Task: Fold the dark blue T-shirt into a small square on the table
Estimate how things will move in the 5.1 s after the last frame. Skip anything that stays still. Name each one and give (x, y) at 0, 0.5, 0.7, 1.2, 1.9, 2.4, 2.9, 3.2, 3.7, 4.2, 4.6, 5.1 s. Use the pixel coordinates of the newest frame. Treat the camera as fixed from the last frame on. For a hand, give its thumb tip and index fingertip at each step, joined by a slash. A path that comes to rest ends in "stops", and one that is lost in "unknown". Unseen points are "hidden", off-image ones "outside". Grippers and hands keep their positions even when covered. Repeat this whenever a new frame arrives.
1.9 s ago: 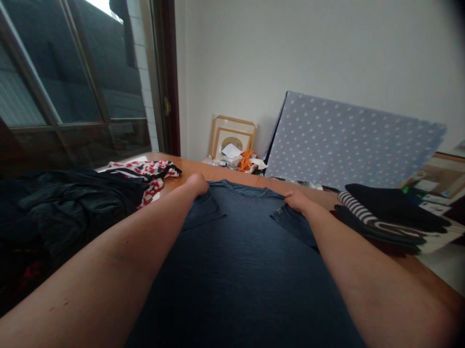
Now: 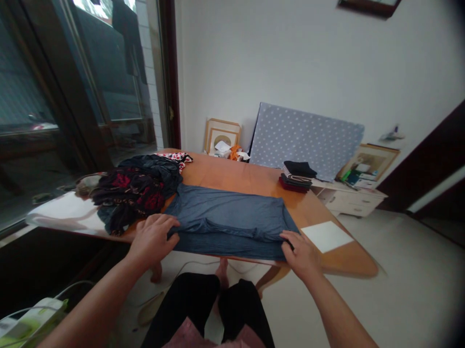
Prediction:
dark blue T-shirt: (231, 223) (232, 224) (233, 223) (231, 223) (230, 223) (233, 225) (230, 227) (228, 226) (231, 224) (240, 217) stops
left hand: (176, 235)/(179, 228) (204, 230)/(202, 219) (200, 236)/(203, 230) (194, 246)/(201, 240) (205, 244)/(202, 247) (199, 221)/(198, 225) (191, 187)/(193, 183) (191, 189)/(193, 183) (193, 186)/(191, 186) (204, 182)/(202, 179) (222, 183)/(223, 184) (229, 191)/(227, 187)
right hand: (287, 244)/(280, 236) (262, 239)/(260, 229) (266, 243)/(262, 238) (269, 250)/(265, 244) (270, 250)/(267, 252) (291, 228)/(288, 230) (289, 198)/(286, 203) (279, 194)/(285, 198) (283, 194)/(284, 196) (288, 190)/(290, 191) (274, 188)/(272, 190) (263, 194)/(266, 191)

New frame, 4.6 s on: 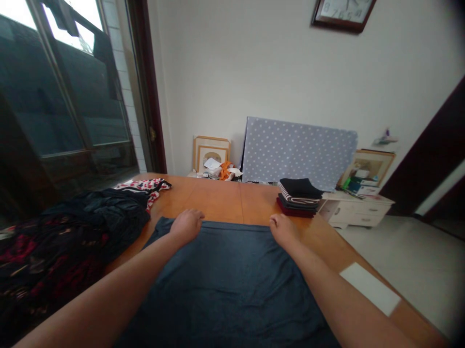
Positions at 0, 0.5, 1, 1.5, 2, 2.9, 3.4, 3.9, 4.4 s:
dark blue T-shirt: (227, 282) (226, 284) (226, 284) (217, 281) (206, 277) (227, 282) stops
left hand: (202, 221)/(205, 221) (212, 232)/(211, 223) (190, 242)/(184, 227) (234, 255)/(231, 239) (305, 299)/(298, 276) (185, 288)/(186, 262) (168, 311)/(170, 281) (141, 305)/(148, 281) (125, 322)/(135, 316)
right hand: (273, 220)/(271, 222) (260, 231)/(263, 223) (283, 246)/(289, 237) (321, 291)/(327, 308) (339, 319)/(340, 328) (306, 331)/(300, 303) (303, 315)/(299, 293) (302, 318)/(299, 295) (303, 322)/(301, 299)

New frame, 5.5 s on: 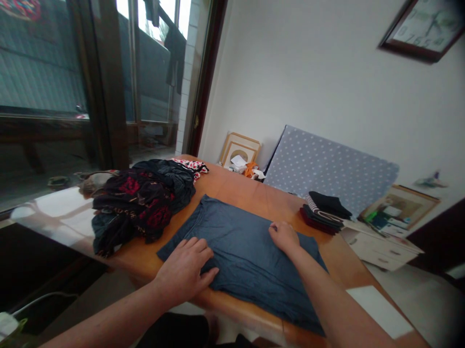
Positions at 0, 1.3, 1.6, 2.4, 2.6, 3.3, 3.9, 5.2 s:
left hand: (215, 270)/(210, 264) (216, 274)/(209, 261) (216, 275)/(209, 262) (216, 274)/(208, 262) (215, 270)/(209, 261) (216, 266)/(210, 257) (216, 266)/(210, 256) (225, 260)/(214, 254)
right hand: (272, 230)/(271, 229) (234, 212)/(234, 210) (222, 207)/(223, 205) (202, 206)/(206, 200) (223, 213)/(224, 210) (276, 229)/(279, 224) (296, 236)/(303, 233) (363, 302)/(353, 302)

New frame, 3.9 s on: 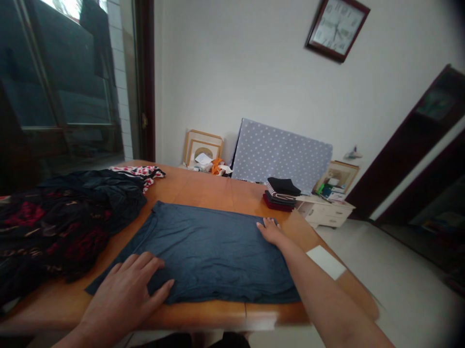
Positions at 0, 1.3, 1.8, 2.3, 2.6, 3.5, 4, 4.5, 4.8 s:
dark blue T-shirt: (209, 253) (209, 253) (209, 247) (208, 252) (206, 253) (203, 252) (185, 255) (178, 264) (168, 262)
left hand: (170, 282)/(163, 272) (177, 272)/(167, 269) (255, 283)/(251, 280) (307, 287)/(294, 274) (281, 272)/(283, 271) (270, 266)/(269, 251) (196, 262)/(195, 240) (129, 274)/(126, 251) (118, 276)/(117, 254)
right hand: (258, 223)/(265, 218) (309, 265)/(304, 267) (304, 278)/(308, 283) (299, 266)/(299, 268) (291, 236)/(291, 242) unknown

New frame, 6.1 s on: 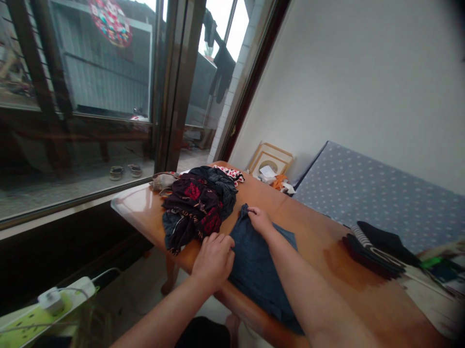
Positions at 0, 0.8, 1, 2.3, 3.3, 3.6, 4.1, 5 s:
dark blue T-shirt: (260, 266) (280, 267) (280, 267) (279, 270) (272, 258) stops
left hand: (229, 252)/(234, 252) (262, 264)/(265, 262) (284, 286)/(281, 274) (269, 224)/(268, 226) (257, 220)/(258, 215) (255, 219)/(254, 215) (252, 213)/(252, 212) (248, 208)/(250, 203)
right hand: (250, 214)/(246, 210) (321, 291)/(312, 286) (313, 314)/(305, 307) (311, 252)/(307, 256) (283, 222)/(281, 225) (282, 223)/(281, 227) (280, 221)/(278, 222) (265, 217)/(262, 219)

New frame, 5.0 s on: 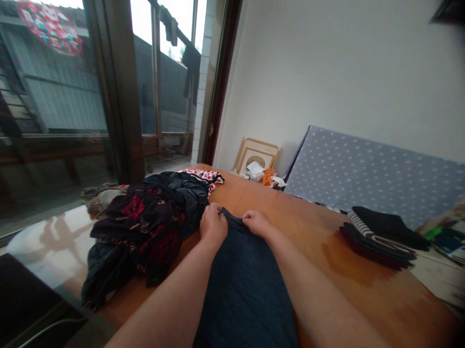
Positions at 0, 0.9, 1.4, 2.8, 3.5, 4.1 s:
dark blue T-shirt: (245, 280) (249, 286) (248, 290) stops
left hand: (220, 216)/(222, 210) (231, 225)/(233, 223) (238, 230)/(236, 223) (216, 199)/(218, 204) (214, 204)/(214, 213) (213, 291)/(215, 288)
right hand: (245, 223)/(243, 225) (259, 224)/(257, 225) (260, 224)/(260, 228) (284, 277)/(278, 267) (284, 278)/(280, 268) (285, 284)/(283, 274)

